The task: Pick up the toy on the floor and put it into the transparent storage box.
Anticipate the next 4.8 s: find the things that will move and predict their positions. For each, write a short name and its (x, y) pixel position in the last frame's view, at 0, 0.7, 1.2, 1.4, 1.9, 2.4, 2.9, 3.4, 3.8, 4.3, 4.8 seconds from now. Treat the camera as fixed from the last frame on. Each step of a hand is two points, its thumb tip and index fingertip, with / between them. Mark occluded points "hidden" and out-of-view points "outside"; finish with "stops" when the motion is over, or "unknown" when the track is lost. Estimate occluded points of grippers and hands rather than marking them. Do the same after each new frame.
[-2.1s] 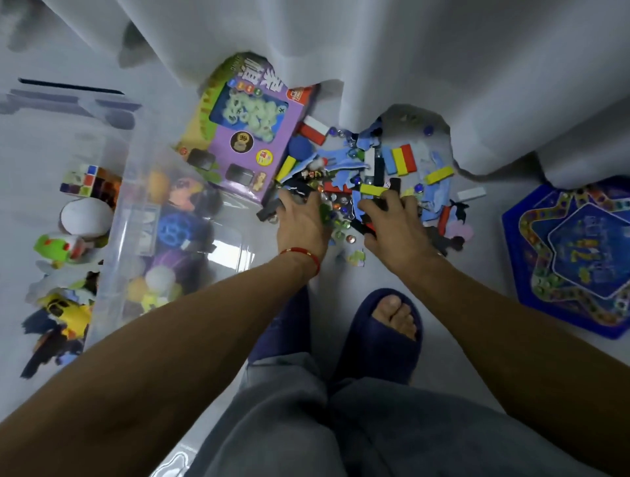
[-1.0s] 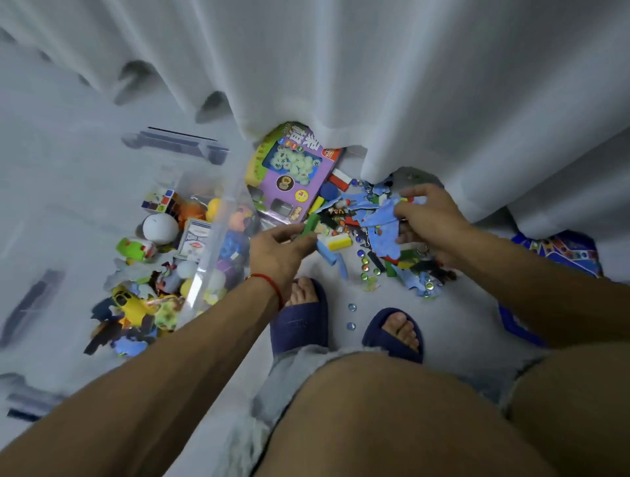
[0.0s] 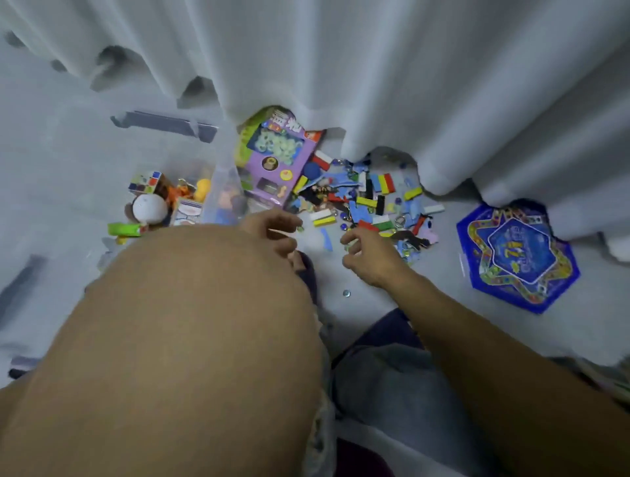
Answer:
green domino block: (103, 263) (129, 277) (129, 277) (129, 277) (129, 277) (129, 277) (129, 277) (129, 277) (129, 277) (129, 277) hidden
large light blue puzzle pieces: (144, 237) (154, 259) (154, 259) (154, 259) (154, 259) (154, 259) (154, 259) (154, 259) (154, 259) (154, 259) hidden
clear glass marble: (346, 293) (350, 301) (353, 307) (355, 310) hidden hidden hidden hidden hidden hidden hidden
small green puzzle piece: (354, 254) (354, 254) (354, 254) (354, 254) (354, 254) (354, 254) (357, 250) (278, 215) hidden hidden hidden
left hand: (289, 245)/(295, 227) (305, 256)/(317, 245) (296, 255)/(293, 242) (299, 258)/(295, 246) (300, 251)/(304, 236) (304, 239)/(305, 221) (302, 231)/(301, 232) (234, 235)/(247, 232) (36, 247)/(71, 250) (299, 224)/(309, 218) (360, 246)/(366, 217)
right hand: (344, 259)/(342, 244) (332, 333)/(325, 319) (341, 320)/(338, 320) (348, 300)/(340, 302) (356, 267)/(361, 265) (347, 255)/(366, 241) (352, 250)/(362, 248) (269, 206)/(268, 217) (119, 202)/(128, 206) (413, 215)/(414, 203) (383, 256)/(395, 231)

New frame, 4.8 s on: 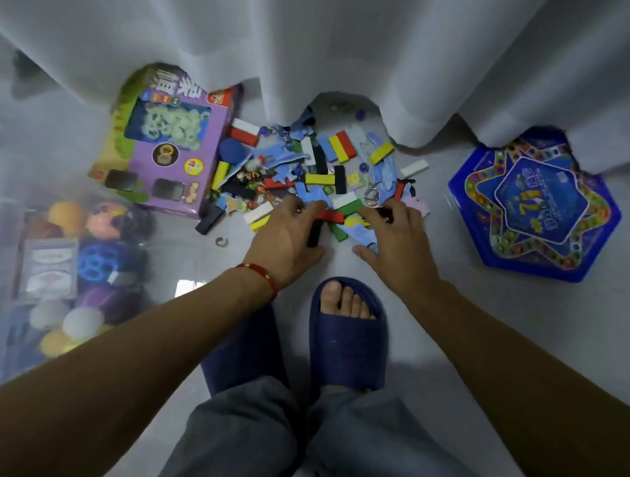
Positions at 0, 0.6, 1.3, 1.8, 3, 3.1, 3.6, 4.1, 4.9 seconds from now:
handful of blue and black puzzle pieces and marbles: (360, 234) (373, 218) (371, 266) (338, 277) (319, 268) (318, 266) (321, 269) (299, 267) (151, 242)
small dark-backed puzzle piece: hidden hidden hidden hidden (395, 243) (393, 245) (399, 250) (288, 249) (109, 226)
left hand: (320, 249)/(321, 205) (321, 222)/(326, 208) (332, 239)/(350, 234) (328, 237)/(363, 243) (307, 232)/(335, 234) (306, 233)/(333, 232) (313, 234)/(338, 235) (288, 234)/(320, 237) (115, 195)/(159, 178)
right hand: (357, 251)/(366, 213) (388, 223)/(375, 207) (381, 239)/(378, 234) (398, 256)/(381, 247) (395, 245)/(401, 240) (392, 251)/(398, 244) (406, 251)/(404, 244) (347, 250)/(351, 240) (323, 196)/(307, 203)

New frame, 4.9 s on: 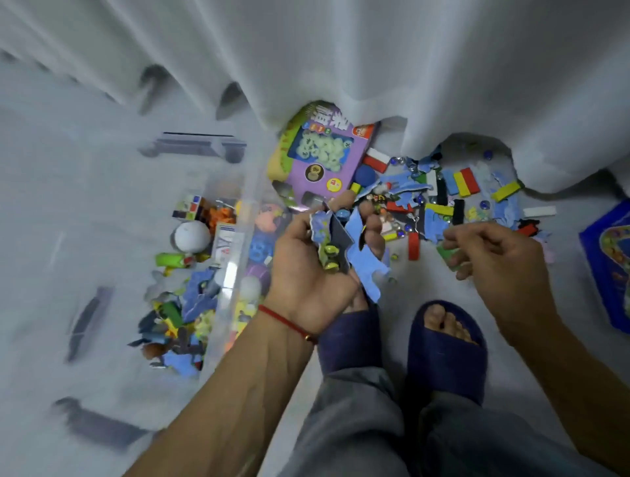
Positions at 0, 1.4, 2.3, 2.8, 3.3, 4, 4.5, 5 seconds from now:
narrow curved blue puzzle piece: hidden (382, 267) (395, 251) (157, 213) hidden hidden hidden hidden
bunch of long blue and black puzzle pieces: (507, 209) (507, 209) (507, 209) (507, 209) (507, 209) (494, 198) (486, 191) (498, 178)
left hand: (335, 212)/(360, 205) (344, 250)/(343, 228) (346, 256)/(341, 243) (115, 238)/(125, 228) (380, 231)/(384, 211) (379, 185)/(375, 171) (384, 185)/(376, 170) (385, 180)/(379, 170)
right hand: (462, 231)/(448, 234) (378, 279)/(379, 253) (399, 266)/(395, 260) (172, 205)/(144, 201) (446, 241)/(455, 218) (476, 198)/(504, 185) (471, 205)/(503, 190) (490, 194)/(508, 185)

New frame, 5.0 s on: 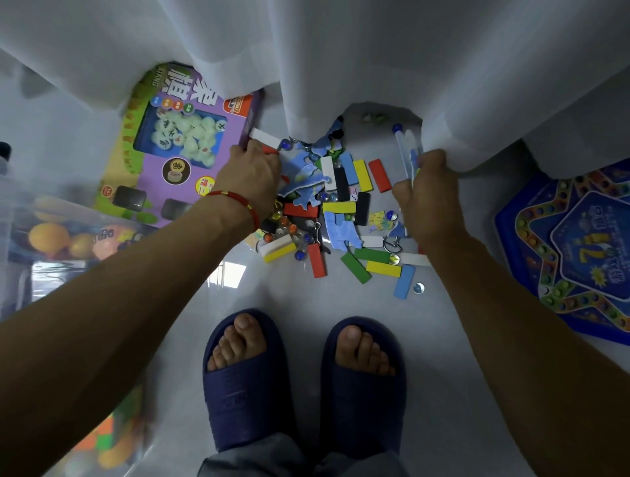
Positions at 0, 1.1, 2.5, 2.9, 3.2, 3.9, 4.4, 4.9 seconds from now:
bunch of long blue and black puzzle pieces: (409, 157) (368, 231) hidden hidden hidden hidden hidden hidden
bunch of blue and green puzzle pieces: hidden hidden (327, 134) (327, 134) (327, 134) (333, 126) (331, 148) (341, 152)
white domino block: (453, 198) (453, 198) (453, 198) (453, 198) (465, 151) hidden hidden hidden
left hand: (276, 172)/(267, 159) (188, 212)/(212, 206) (301, 323)/(299, 270) (307, 166)/(339, 113) (306, 120)/(315, 62) (330, 140)/(329, 113) (326, 170)/(321, 132) (330, 171)/(327, 148)
right hand: (401, 180)/(420, 166) (339, 198)/(321, 190) (528, 209)/(494, 183) (494, 157)/(498, 94) (446, 175)/(460, 122) (367, 144)/(369, 116) (341, 166)/(354, 141) (336, 176)/(351, 151)

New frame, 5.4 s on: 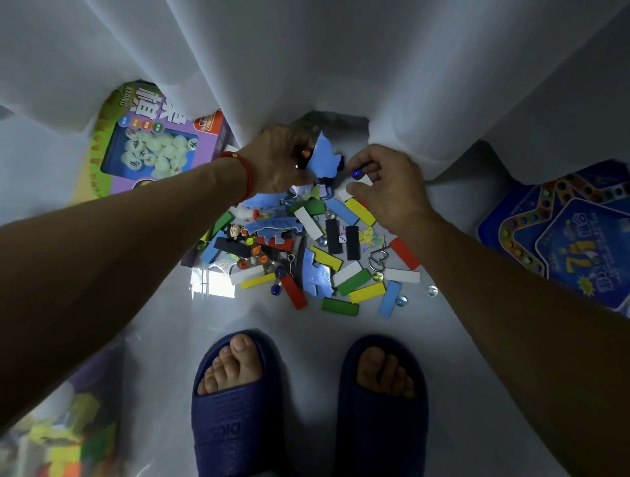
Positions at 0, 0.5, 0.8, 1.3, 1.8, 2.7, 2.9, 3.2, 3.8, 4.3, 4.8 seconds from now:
bunch of blue and green puzzle pieces: (323, 159) (296, 137) outside outside hidden hidden hidden hidden hidden hidden hidden
white domino block: (360, 182) (422, 207) (263, 288) outside outside hidden hidden hidden hidden hidden hidden
bunch of green and yellow domino blocks: (355, 293) (355, 293) (355, 293) (355, 293) (355, 293) (337, 294) (342, 285) (345, 279) (352, 280) (361, 273) (385, 262)
red domino block: (293, 291) (293, 291) (293, 291) (293, 291) (293, 291) (298, 290) (296, 279) (298, 250) (303, 253) hidden hidden
left hand: (312, 177)/(307, 167) (291, 158)/(294, 155) (6, 242)/outside outside outside (300, 301)/(295, 259) (295, 285)/(300, 258) (284, 276)/(302, 258) (284, 275)/(299, 261) (298, 275)/(309, 265) (288, 273)/(303, 253)
right hand: (350, 188)/(351, 172) (425, 202)/(403, 194) (208, 292)/(189, 280) unknown

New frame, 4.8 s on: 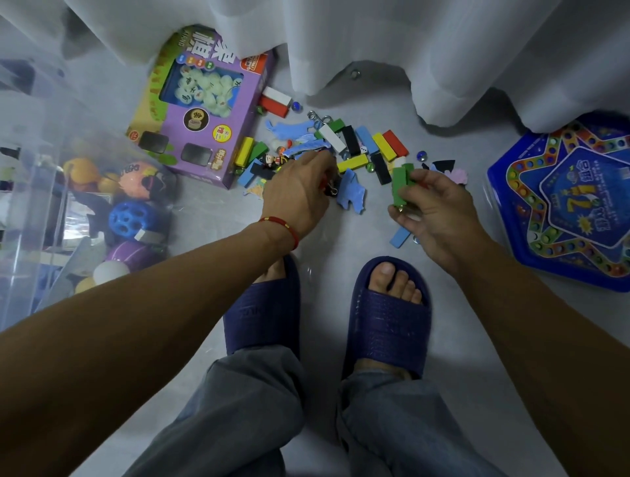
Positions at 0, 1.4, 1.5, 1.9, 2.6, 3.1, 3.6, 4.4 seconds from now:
bunch of green and yellow domino blocks: (402, 186) outside hidden hidden hidden hidden hidden hidden
pink and black puzzle piece: (454, 174) (454, 174) (454, 174) (454, 174) (437, 178) (468, 179) (349, 228) (340, 234)
heart-shaped metal ring puzzle: hidden hidden (412, 185) (412, 185) (412, 185) (412, 185) (412, 185) (483, 180)
left hand: (315, 193)/(329, 175) (219, 195)/(223, 155) (289, 214)/(293, 181) (326, 225)/(321, 191) (351, 214)/(353, 185) (358, 225)/(365, 202) (352, 196)/(378, 196) (343, 206)/(360, 210)
right hand: (400, 193)/(405, 178) (385, 179)/(375, 176) (443, 217)/(442, 206) (403, 194)/(466, 152) (413, 190)/(436, 165) (446, 186)/(466, 170) (351, 206)/(362, 185) (483, 178)/(470, 164)

